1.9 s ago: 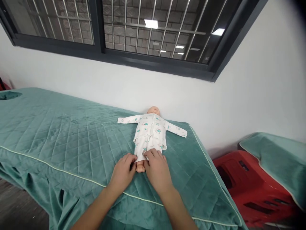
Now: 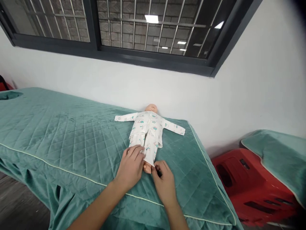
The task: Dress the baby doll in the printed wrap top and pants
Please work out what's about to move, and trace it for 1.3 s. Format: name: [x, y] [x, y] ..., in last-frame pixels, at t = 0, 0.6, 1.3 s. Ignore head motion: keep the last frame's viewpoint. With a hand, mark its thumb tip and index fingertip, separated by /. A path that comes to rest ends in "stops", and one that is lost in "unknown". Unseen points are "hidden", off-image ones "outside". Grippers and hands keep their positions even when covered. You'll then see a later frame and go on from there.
left hand: [141, 158]/[145, 158] [133, 158]/[136, 155] [134, 160]/[133, 151]
right hand: [153, 166]/[151, 168] [155, 167]/[152, 165] [157, 167]/[157, 161]

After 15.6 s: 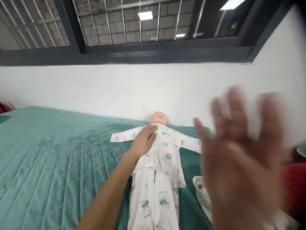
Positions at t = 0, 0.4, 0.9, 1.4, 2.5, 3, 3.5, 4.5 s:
left hand: [155, 133]/[158, 127] [155, 131]/[159, 125] [155, 130]/[159, 125] [154, 131]/[160, 127] [154, 130]/[158, 125] [155, 135]/[160, 133] [156, 136]/[158, 135] [158, 142]/[159, 148]

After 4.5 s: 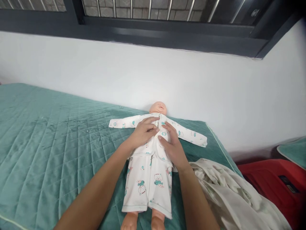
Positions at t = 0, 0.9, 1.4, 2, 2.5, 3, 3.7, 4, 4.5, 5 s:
white printed wrap top: [155, 135] [155, 135] [156, 135] [156, 135] [156, 135] [157, 135] [157, 134] [158, 134] [158, 133] [156, 124]
left hand: [159, 129]/[158, 135] [153, 135]/[157, 135] [154, 136]/[157, 135] [154, 136]/[157, 136] [155, 137]/[156, 137] [154, 139]/[157, 138] [157, 141]/[162, 142] [157, 139]/[161, 135] [154, 134]/[153, 136] [141, 124]/[138, 124]
right hand: [160, 136]/[162, 126] [158, 137]/[161, 127] [159, 136]/[160, 127] [159, 136]/[161, 127] [158, 137]/[161, 126] [159, 140]/[160, 126] [161, 134]/[161, 128] [167, 132]/[168, 134] [166, 131]/[168, 130] [171, 132]/[174, 134]

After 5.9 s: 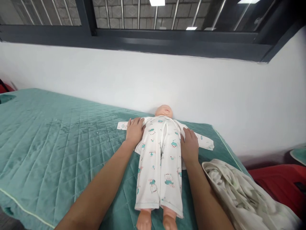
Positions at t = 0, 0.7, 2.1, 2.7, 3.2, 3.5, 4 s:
baby doll: [162, 149] [162, 149] [162, 149] [160, 147] [162, 148] [165, 149] [172, 150]
white printed wrap top: [163, 126] [162, 126] [160, 125] [153, 126] [143, 134] [142, 137] [145, 139]
left hand: [144, 125]/[144, 120] [136, 124]/[143, 119] [142, 127]/[143, 118] [142, 126]/[143, 118] [141, 126]/[141, 119] [138, 127]/[138, 121] [135, 128]/[135, 125]
right hand: [182, 135]/[183, 129] [183, 143]/[183, 132] [176, 132]/[172, 124] [154, 120]/[151, 118] [143, 127]/[142, 121] [149, 124]/[147, 122] [157, 120]/[154, 117]

